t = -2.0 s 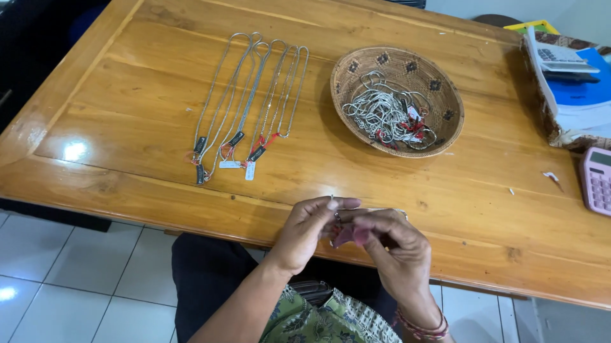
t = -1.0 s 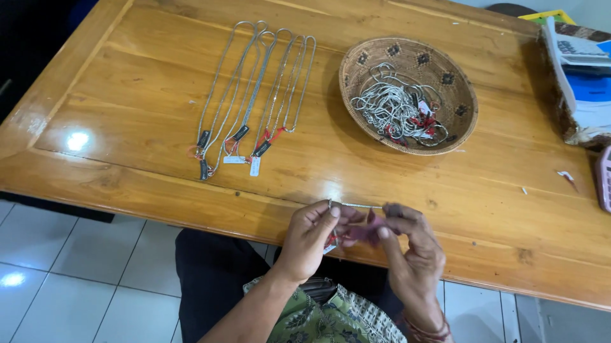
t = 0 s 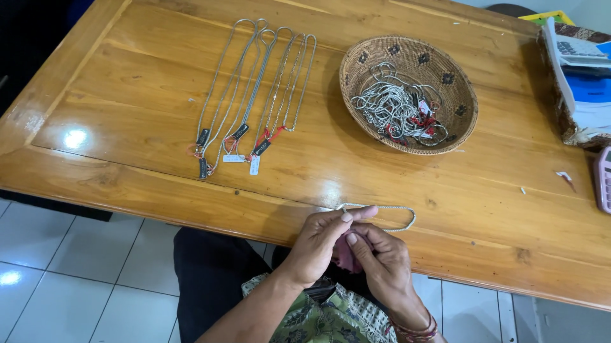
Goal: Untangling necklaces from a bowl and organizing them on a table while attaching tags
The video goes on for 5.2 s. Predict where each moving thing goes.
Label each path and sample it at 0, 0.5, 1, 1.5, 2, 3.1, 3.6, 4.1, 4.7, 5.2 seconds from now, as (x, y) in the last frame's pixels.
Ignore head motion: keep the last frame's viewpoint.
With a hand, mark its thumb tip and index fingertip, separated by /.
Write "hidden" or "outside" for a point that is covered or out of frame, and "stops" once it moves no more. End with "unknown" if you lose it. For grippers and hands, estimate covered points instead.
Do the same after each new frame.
maroon polishing cloth: (347, 252) (351, 256) (350, 258) (350, 264) (349, 268) (345, 270) (346, 274) (348, 273) (351, 273) (346, 271)
left hand: (351, 214)/(375, 210) (356, 220)/(380, 219) (352, 221)/(379, 219) (350, 224)/(377, 222) (352, 224)/(379, 223) (346, 222)/(375, 218) (349, 223)/(375, 222) (352, 224)/(383, 228) (355, 228)/(382, 229) (346, 218)/(373, 219)
right hand: (350, 237)/(340, 233) (355, 235)/(353, 252) (352, 237)/(349, 255) (353, 243)/(342, 243) (350, 247)/(342, 255) (348, 256)/(338, 250) (348, 254)/(339, 260) (351, 252)/(341, 262) (355, 250)/(341, 250) (351, 251)/(341, 252)

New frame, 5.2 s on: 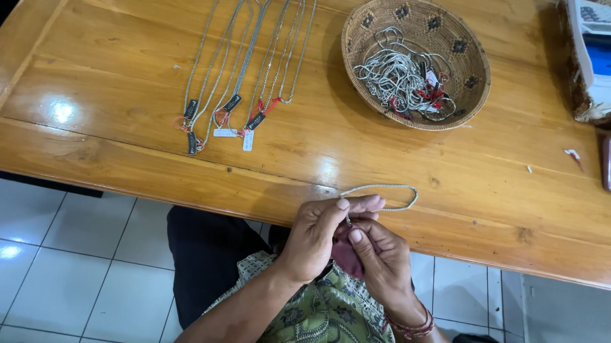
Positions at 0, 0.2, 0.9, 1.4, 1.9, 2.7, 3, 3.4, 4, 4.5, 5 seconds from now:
silver chain necklace with tag: (377, 187) (377, 186) (374, 187) (394, 194) (362, 184) (353, 184) (357, 190) (356, 194) (371, 197) (364, 198) (359, 197)
maroon polishing cloth: (347, 254) (348, 247) (350, 247) (370, 244) (383, 225) (368, 227) (359, 235) (359, 245) (362, 247) (360, 247) (358, 252)
left hand: (349, 201)/(377, 201) (351, 201)/(379, 207) (344, 205)/(368, 201) (357, 200)/(375, 181) (376, 201)/(395, 185) (366, 197)/(385, 185) (369, 200)/(392, 192) (367, 206)/(391, 199) (372, 211)/(398, 205) (372, 210)/(396, 204) (368, 207)/(395, 205)
right hand: (353, 234)/(341, 235) (356, 232)/(346, 235) (360, 229)/(350, 246) (383, 252)/(374, 230) (371, 221)/(384, 206) (366, 219)/(359, 214) (372, 219)/(360, 232) (363, 222)/(351, 222) (371, 221)/(360, 237) (366, 221)/(354, 230) (364, 227)/(351, 227)

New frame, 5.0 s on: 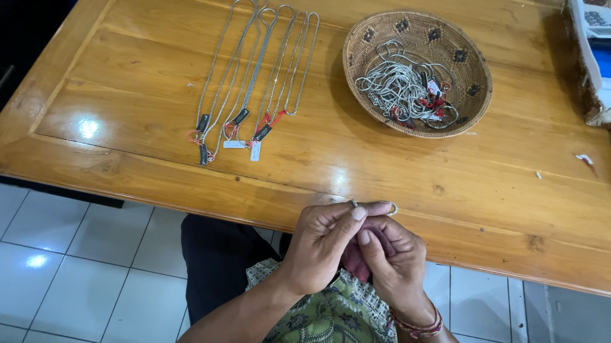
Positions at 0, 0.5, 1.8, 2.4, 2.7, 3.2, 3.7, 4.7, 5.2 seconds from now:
silver chain necklace with tag: (355, 203) (368, 203) (350, 224) (349, 223) (366, 201) (351, 205) (365, 202) (371, 202) (360, 219)
maroon polishing cloth: (356, 257) (355, 260) (348, 263) (348, 263) (351, 261) (353, 258) (361, 247) (359, 212) (373, 223)
left hand: (363, 212)/(390, 210) (364, 214)/(391, 210) (352, 204)/(377, 200) (350, 202)/(377, 203) (357, 208)/(387, 209) (356, 210)/(383, 211) (334, 197)/(359, 194) (361, 226)/(352, 239) (346, 216)/(333, 231)
right hand: (362, 233)/(349, 233) (359, 234)/(348, 239) (351, 244)/(344, 251) (352, 242)/(346, 260) (354, 238)/(343, 239) (356, 235)/(345, 230) (372, 240)/(362, 226) (372, 227)/(370, 219) (381, 230)/(380, 221)

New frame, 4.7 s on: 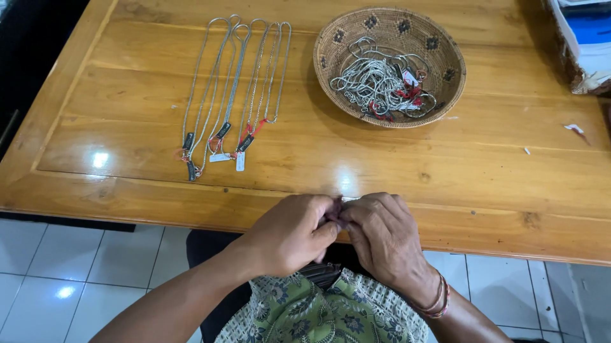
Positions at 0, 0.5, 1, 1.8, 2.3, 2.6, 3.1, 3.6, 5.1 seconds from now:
silver chain necklace with tag: (347, 199) (339, 217) (343, 218) (338, 223) (335, 201) (329, 192) (297, 205) (307, 220) (338, 220)
maroon polishing cloth: (336, 210) (355, 219) (351, 198) (336, 207) (354, 238) (361, 242) (366, 179) (339, 171) (358, 191)
left hand: (341, 224)/(334, 238) (322, 215)/(310, 231) (330, 214)/(319, 227) (332, 210)/(318, 227) (324, 182)/(297, 206) (296, 151)/(293, 169) (326, 158)/(316, 176) (332, 170)/(315, 193) (338, 194)/(339, 211)
right hand: (349, 224)/(348, 216) (364, 226)/(361, 217) (359, 214)/(354, 207) (338, 218)/(339, 191) (360, 234)/(344, 239) (366, 236)/(354, 246) (373, 183)/(361, 182) (335, 182)/(323, 174) (358, 180)/(352, 200)

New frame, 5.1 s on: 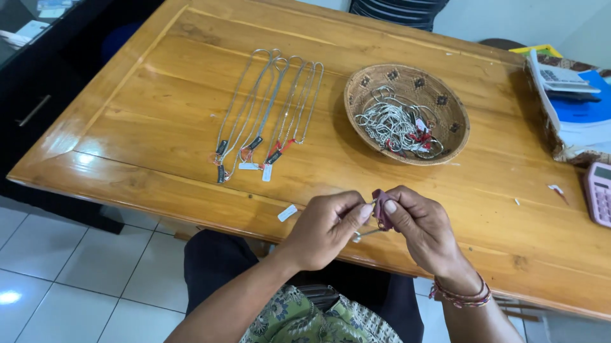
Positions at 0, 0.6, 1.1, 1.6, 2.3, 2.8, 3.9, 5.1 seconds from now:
silver chain necklace with tag: (363, 233) (370, 212) (364, 239) (361, 205) (364, 210) (376, 205) (362, 198) (359, 200)
maroon polishing cloth: (382, 210) (395, 226) (378, 194) (361, 225) (403, 212) (391, 212) (371, 221) (400, 225)
left hand: (368, 208)/(365, 225) (359, 203)/(357, 221) (389, 197)/(362, 217) (365, 182)/(331, 201) (322, 202)/(322, 201) (367, 202)/(368, 214) (354, 173)/(342, 192) (350, 246)/(353, 246)
right hand: (383, 200)/(375, 217) (398, 223)/(388, 234) (376, 207)/(363, 199) (367, 226)/(364, 226) (410, 202)/(397, 213) (397, 211)/(388, 222) (374, 221)/(365, 228) (407, 222)/(392, 218)

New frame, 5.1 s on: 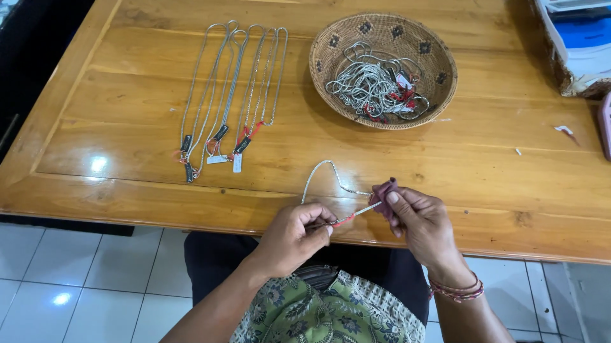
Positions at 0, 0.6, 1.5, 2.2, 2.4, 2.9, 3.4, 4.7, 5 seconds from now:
maroon polishing cloth: (385, 198) (382, 210) (362, 229) (375, 223) (370, 223) (373, 221) (380, 220) (344, 217) (347, 213)
left hand: (330, 230)/(334, 229) (338, 229)/(338, 232) (332, 224)/(331, 225) (342, 247)/(344, 238) (358, 245)/(356, 231) (345, 241)/(347, 230) (341, 243)/(334, 247) (339, 223)/(334, 232) (335, 222)/(332, 235)
right hand: (391, 195)/(376, 192) (385, 222)/(373, 217) (362, 235)/(363, 247) (368, 230)/(374, 243) (364, 229)/(385, 244) (366, 228)/(386, 243) (371, 226)/(383, 246) (360, 221)/(348, 213) (359, 222)/(357, 218)

